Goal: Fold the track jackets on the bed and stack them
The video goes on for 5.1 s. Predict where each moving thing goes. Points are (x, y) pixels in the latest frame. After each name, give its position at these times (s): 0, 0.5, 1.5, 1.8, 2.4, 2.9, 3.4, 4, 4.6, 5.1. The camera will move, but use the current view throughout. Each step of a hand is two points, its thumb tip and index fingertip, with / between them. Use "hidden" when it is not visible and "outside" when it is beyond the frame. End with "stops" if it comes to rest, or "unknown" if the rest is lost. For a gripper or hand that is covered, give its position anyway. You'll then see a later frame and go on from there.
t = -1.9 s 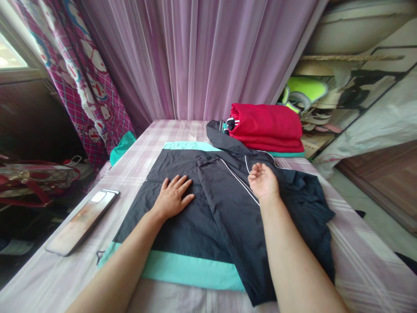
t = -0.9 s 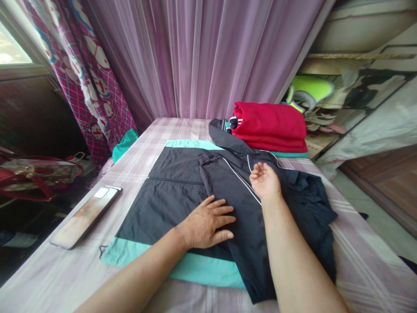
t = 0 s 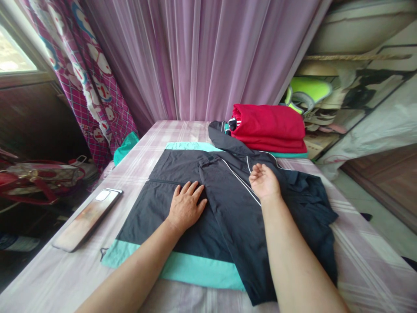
left hand: (205, 199)/(205, 186) (203, 201)/(202, 207) (208, 201)/(206, 178) (209, 201)/(206, 179) (208, 200)/(204, 180) (208, 199)/(203, 180) (196, 192)/(190, 179) (176, 181)/(169, 172) (220, 210)/(217, 192) (179, 204)/(179, 188)
right hand: (260, 163)/(260, 165) (259, 162)/(260, 166) (258, 162)/(259, 166) (258, 163)/(266, 175) (226, 175)/(229, 163) (224, 178)/(226, 166) (225, 179)/(225, 171) stops

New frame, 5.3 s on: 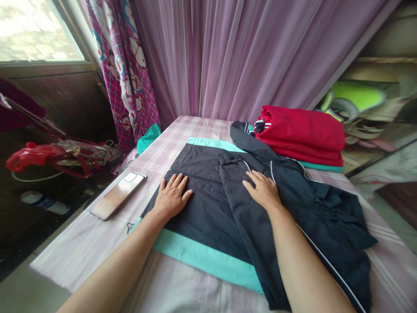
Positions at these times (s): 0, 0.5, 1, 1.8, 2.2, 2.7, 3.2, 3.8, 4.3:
dark track jacket with mint panels: (248, 213) (248, 213) (239, 212) (243, 221) (246, 221) (252, 232) (247, 226) (250, 230) (246, 222)
left hand: (190, 190)/(188, 177) (191, 190)/(188, 177) (191, 190)/(188, 177) (190, 189)/(188, 178) (194, 207)/(194, 194) (197, 212)/(196, 195) (197, 215)/(198, 200) (195, 214)/(198, 202) (194, 213)/(197, 200)
right hand: (245, 181)/(245, 173) (249, 179)/(249, 172) (253, 180)/(252, 179) (292, 212)/(294, 199) (288, 221)/(293, 208) (291, 225)/(295, 213) (291, 225)/(295, 214) (312, 218)/(313, 206) (327, 202)/(325, 195)

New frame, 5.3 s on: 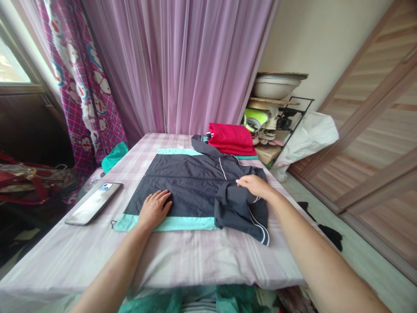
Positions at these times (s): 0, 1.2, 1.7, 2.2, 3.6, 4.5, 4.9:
dark track jacket with mint panels: (201, 190) (206, 181) (204, 173) (204, 174) (204, 182) (202, 181) (205, 179)
left hand: (170, 202)/(172, 194) (150, 207)/(151, 205) (152, 176)/(149, 168) (140, 183)/(137, 186) (141, 190)/(136, 183) (192, 200)/(193, 188) (178, 186)/(177, 176)
right hand: (236, 181)/(238, 188) (254, 175)/(254, 167) (249, 169)/(250, 167) (260, 188)/(257, 192) (255, 193)/(255, 187) (239, 164)/(241, 163) (212, 176)/(205, 173)

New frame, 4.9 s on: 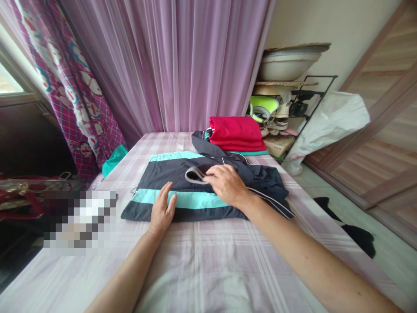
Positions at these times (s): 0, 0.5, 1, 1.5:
left hand: (174, 196)/(173, 184) (202, 202)/(202, 189) (203, 197)/(210, 185) (154, 186)/(149, 182)
right hand: (213, 182)/(205, 178) (243, 206)/(237, 190) (267, 204)/(252, 193) (264, 203)/(255, 199)

